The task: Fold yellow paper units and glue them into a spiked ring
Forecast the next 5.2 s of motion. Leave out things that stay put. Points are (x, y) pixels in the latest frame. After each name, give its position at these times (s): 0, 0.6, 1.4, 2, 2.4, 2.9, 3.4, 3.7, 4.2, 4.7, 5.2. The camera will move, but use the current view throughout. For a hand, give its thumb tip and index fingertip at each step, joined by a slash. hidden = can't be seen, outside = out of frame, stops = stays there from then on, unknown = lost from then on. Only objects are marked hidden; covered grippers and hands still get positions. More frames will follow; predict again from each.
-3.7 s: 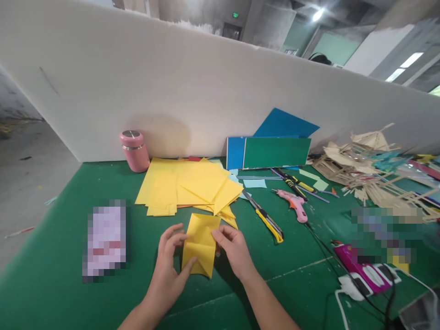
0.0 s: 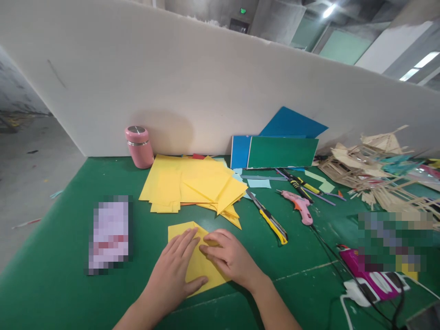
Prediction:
left hand: (203, 275)/(202, 239) (193, 252)/(198, 249) (196, 245)/(197, 246) (195, 245)/(196, 245) (194, 246)/(196, 246) (196, 248)/(199, 250) (183, 238)/(175, 222) (180, 235)/(167, 215) (181, 246)/(192, 247) (187, 251)/(197, 254) (191, 253)/(200, 254)
right hand: (207, 253)/(197, 253) (206, 254)/(198, 254) (208, 251)/(199, 254) (214, 246)/(205, 250) (232, 251)/(224, 258) (205, 240)/(194, 236) (211, 246)/(200, 242) (213, 250)/(197, 239) (206, 249)/(197, 243) stops

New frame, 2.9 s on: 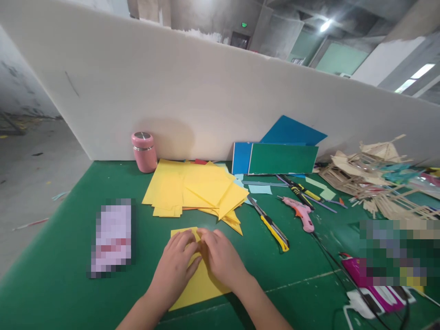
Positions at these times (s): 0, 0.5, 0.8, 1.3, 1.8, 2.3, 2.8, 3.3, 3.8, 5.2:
left hand: (198, 253)/(201, 255) (185, 242)/(177, 226) (183, 239)/(170, 219) (184, 250)/(194, 251) (189, 256)/(198, 259) (193, 258)/(202, 259) (196, 258)/(204, 260) (196, 257)/(202, 261) (192, 256)/(202, 258) (187, 247)/(200, 241)
right hand: (206, 245)/(195, 241) (213, 251)/(202, 247) (215, 256)/(199, 244) (208, 253)/(199, 247) (209, 255)/(199, 249) (207, 255)/(197, 250) (208, 252)/(196, 246) (207, 249)/(194, 230) (205, 250)/(194, 230) (210, 249)/(205, 231)

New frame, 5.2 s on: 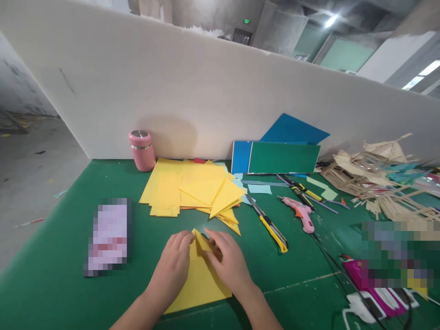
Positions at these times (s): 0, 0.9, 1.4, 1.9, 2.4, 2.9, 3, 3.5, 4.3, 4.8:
left hand: (183, 247)/(196, 241) (179, 258)/(203, 241) (178, 259)/(205, 238) (181, 257)/(205, 240) (179, 261)/(207, 243) (181, 260)/(207, 241) (181, 258)/(205, 238) (180, 258)/(205, 241) (181, 258)/(205, 242) (181, 257)/(201, 245)
right hand: (206, 249)/(202, 231) (217, 243)/(206, 245) (217, 244)/(207, 247) (217, 244)/(207, 248) (220, 247)/(206, 246) (217, 246)/(208, 252) (218, 246)/(209, 253) (224, 246)/(209, 240) (221, 243)/(205, 237) (213, 244)/(208, 230)

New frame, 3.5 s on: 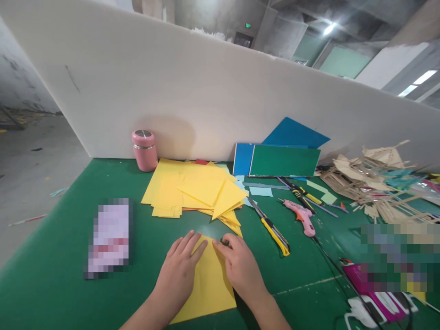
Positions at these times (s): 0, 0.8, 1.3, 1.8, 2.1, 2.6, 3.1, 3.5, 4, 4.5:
yellow square paper sheet: (205, 278) (205, 277) (203, 278) (201, 280) (201, 280) (193, 277) stops
left hand: (182, 260)/(207, 242) (183, 260)/(207, 244) (183, 258)/(203, 247) (183, 258)/(203, 245) (201, 261)/(202, 242) (179, 237)/(176, 231) (179, 246)/(185, 248) (178, 249)/(191, 250) (180, 251)/(194, 254) (182, 255)/(195, 254)
right hand: (227, 248)/(211, 241) (224, 245)/(207, 238) (216, 246)/(211, 232) (208, 261)/(202, 251) (209, 255)/(199, 239) (208, 250)/(196, 241) (214, 252)/(197, 240) stops

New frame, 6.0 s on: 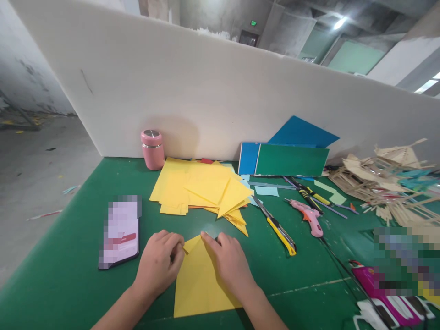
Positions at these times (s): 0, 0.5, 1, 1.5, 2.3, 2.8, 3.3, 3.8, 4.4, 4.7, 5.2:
yellow square paper sheet: (201, 275) (204, 275) (206, 284) (215, 264) (204, 245) (205, 243) (203, 244) (202, 246) (203, 255) (203, 256) (201, 260)
left hand: (180, 243)/(183, 249) (197, 259)/(201, 253) (200, 261)/(210, 263) (199, 266)/(202, 251) (202, 279)/(193, 288) (184, 260)/(196, 259) (192, 266)/(196, 270) (198, 273)/(210, 267) (203, 272)/(212, 276) (203, 275)/(218, 272) (202, 271)/(212, 266)
right hand: (222, 250)/(201, 234) (215, 240)/(210, 241) (210, 265)/(203, 247) (200, 266)/(190, 241) (207, 289)/(196, 281) (187, 310)/(183, 271) (213, 267)/(205, 252) (229, 269)/(218, 252) (223, 243)/(219, 223) (225, 234)/(218, 219) (212, 246)/(205, 250)

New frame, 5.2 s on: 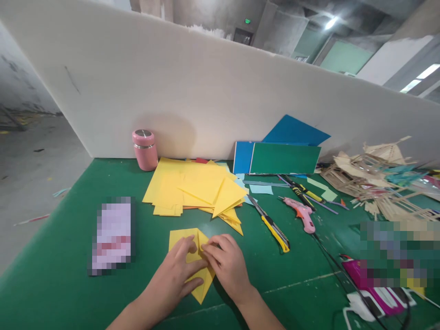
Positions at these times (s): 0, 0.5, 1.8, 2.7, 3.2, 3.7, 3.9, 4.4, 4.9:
left hand: (196, 273)/(207, 267) (199, 272)/(202, 238) (200, 275)/(202, 241) (198, 274)/(201, 255) (197, 273)/(199, 254) (198, 272)/(199, 257) (198, 274)/(199, 256) (197, 273)/(200, 257) (178, 239)/(173, 224)
right hand: (206, 247)/(199, 251) (206, 258)/(196, 252) (205, 263)/(194, 254) (207, 259)/(193, 249) (204, 243)/(191, 230) (221, 251)/(208, 243) (229, 256)/(215, 247) (224, 256)/(217, 245) (201, 258)/(194, 241)

